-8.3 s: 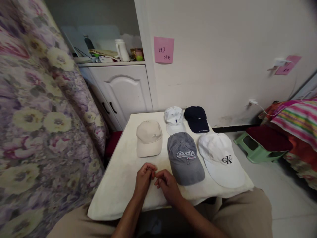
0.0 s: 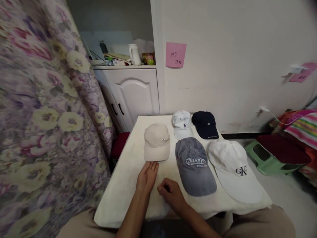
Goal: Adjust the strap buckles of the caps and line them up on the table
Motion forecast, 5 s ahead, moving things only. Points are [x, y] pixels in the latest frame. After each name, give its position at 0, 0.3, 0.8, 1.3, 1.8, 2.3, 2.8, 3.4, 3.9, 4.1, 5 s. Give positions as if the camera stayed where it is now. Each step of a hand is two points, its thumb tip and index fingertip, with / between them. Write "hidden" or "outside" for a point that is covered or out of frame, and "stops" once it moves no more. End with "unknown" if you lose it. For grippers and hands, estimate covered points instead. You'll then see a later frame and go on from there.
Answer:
left hand: [150, 163]/[150, 159] [151, 159]/[151, 153] [162, 184]/[161, 175] [182, 207]/[187, 200] [181, 206]/[187, 200] [182, 205]/[186, 198] [182, 207]/[187, 200] [185, 185]/[163, 157] [183, 183]/[161, 152] [182, 180]/[162, 150] [180, 172]/[163, 144]
right hand: [158, 188]/[162, 194] [157, 188]/[162, 194] [163, 196]/[169, 201] [181, 207]/[184, 211] [181, 208]/[184, 210] [182, 208]/[184, 210] [182, 208]/[185, 209] [215, 186]/[232, 155] [226, 179]/[249, 148] [226, 177]/[246, 146] [219, 169]/[235, 141]

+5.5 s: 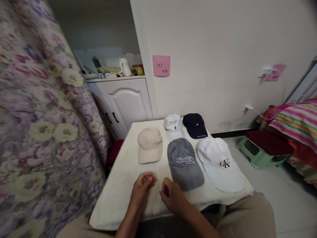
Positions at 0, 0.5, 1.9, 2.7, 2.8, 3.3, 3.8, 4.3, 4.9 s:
beige baseball cap: [150, 145] [150, 144] [164, 216] [175, 225] [175, 225] [179, 228] [174, 225] [173, 225] [176, 221]
left hand: [154, 177]/[151, 175] [146, 160]/[145, 154] [149, 176]/[151, 174] [158, 220]/[156, 222] [161, 219]/[157, 223] [173, 215]/[169, 213] [169, 205]/[165, 211] [166, 205]/[164, 206] [169, 201]/[165, 203]
right hand: [164, 194]/[164, 194] [160, 200]/[161, 198] [193, 198]/[194, 201] [201, 202]/[201, 206] [201, 206]/[197, 206] [175, 213]/[166, 201] [175, 205]/[171, 198] [176, 199]/[167, 199] [175, 200]/[172, 200]

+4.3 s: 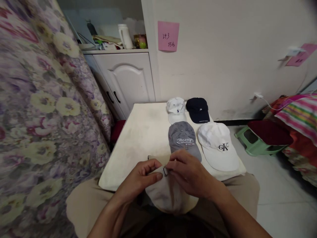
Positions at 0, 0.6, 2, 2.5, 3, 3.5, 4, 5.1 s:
beige baseball cap: [170, 189] [173, 187] [167, 183] [166, 182] [167, 183] [166, 182] [164, 186] [161, 187]
left hand: [165, 174]/[162, 175] [167, 172]/[164, 173] [160, 162]/[158, 167] [160, 162]/[157, 167] [161, 162]/[156, 167] [160, 160]/[156, 169] [163, 164]/[161, 171] [156, 173]/[159, 175]
right hand: [174, 170]/[166, 170] [173, 171]/[170, 171] [164, 165]/[160, 165] [168, 164]/[161, 161] [165, 164]/[160, 166] [170, 160]/[167, 162] [167, 167]/[163, 167] [162, 172]/[164, 175]

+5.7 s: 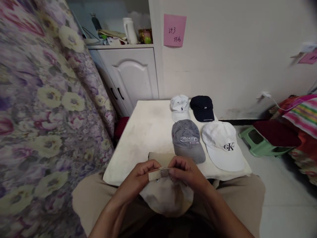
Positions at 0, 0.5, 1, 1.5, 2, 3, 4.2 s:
left hand: [162, 171]/[160, 177] [166, 169]/[160, 177] [168, 168]/[166, 177] [166, 167]/[163, 175] [163, 171]/[161, 177] [163, 172]/[162, 181] [153, 165]/[152, 171]
right hand: [168, 171]/[171, 174] [172, 164]/[171, 160] [171, 170]/[167, 166] [175, 169]/[173, 166] [172, 169]/[170, 164] [170, 172]/[167, 173] [190, 181]/[184, 170]

